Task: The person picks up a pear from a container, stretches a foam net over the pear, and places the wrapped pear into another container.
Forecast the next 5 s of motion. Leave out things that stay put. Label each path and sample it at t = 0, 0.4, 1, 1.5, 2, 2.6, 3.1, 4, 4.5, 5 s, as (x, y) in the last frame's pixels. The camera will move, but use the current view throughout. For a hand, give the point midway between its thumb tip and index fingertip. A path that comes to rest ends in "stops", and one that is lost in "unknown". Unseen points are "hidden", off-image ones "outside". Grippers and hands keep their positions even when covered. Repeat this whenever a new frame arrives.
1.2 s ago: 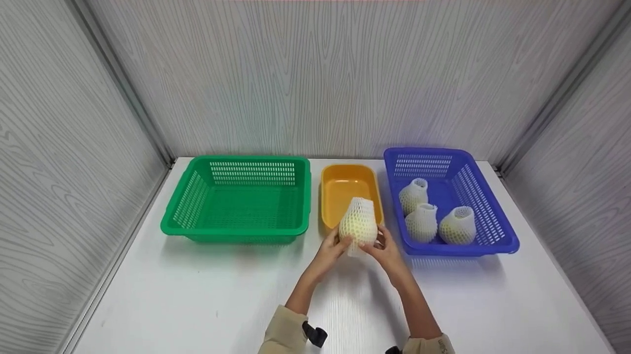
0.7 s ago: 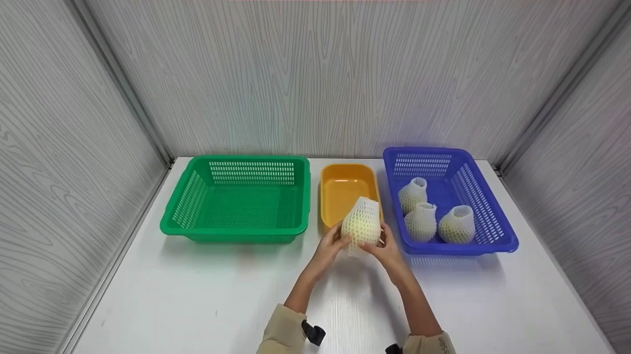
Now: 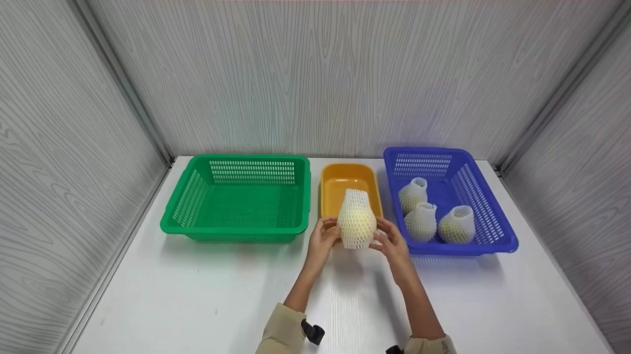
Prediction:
right hand: (370, 220) (372, 218) (372, 220) (365, 220) (368, 219) (369, 219) (373, 219) (370, 226) (373, 220) (358, 221)

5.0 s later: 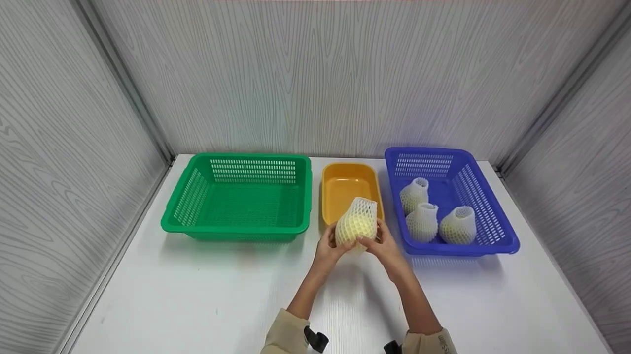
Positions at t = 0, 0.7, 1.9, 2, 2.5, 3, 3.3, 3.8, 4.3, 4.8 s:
yellow pear in white foam net: (357, 225) (362, 228) (386, 226) (394, 223) (448, 199) (469, 202) (489, 192) (469, 183) (452, 198) (448, 203)
left hand: (345, 224) (348, 227) (365, 227) (370, 228) (398, 237) (405, 236) (402, 240) stops
right hand: (359, 221) (362, 223) (384, 221) (393, 217) (446, 192) (468, 192) (486, 184) (466, 174) (448, 191) (444, 198)

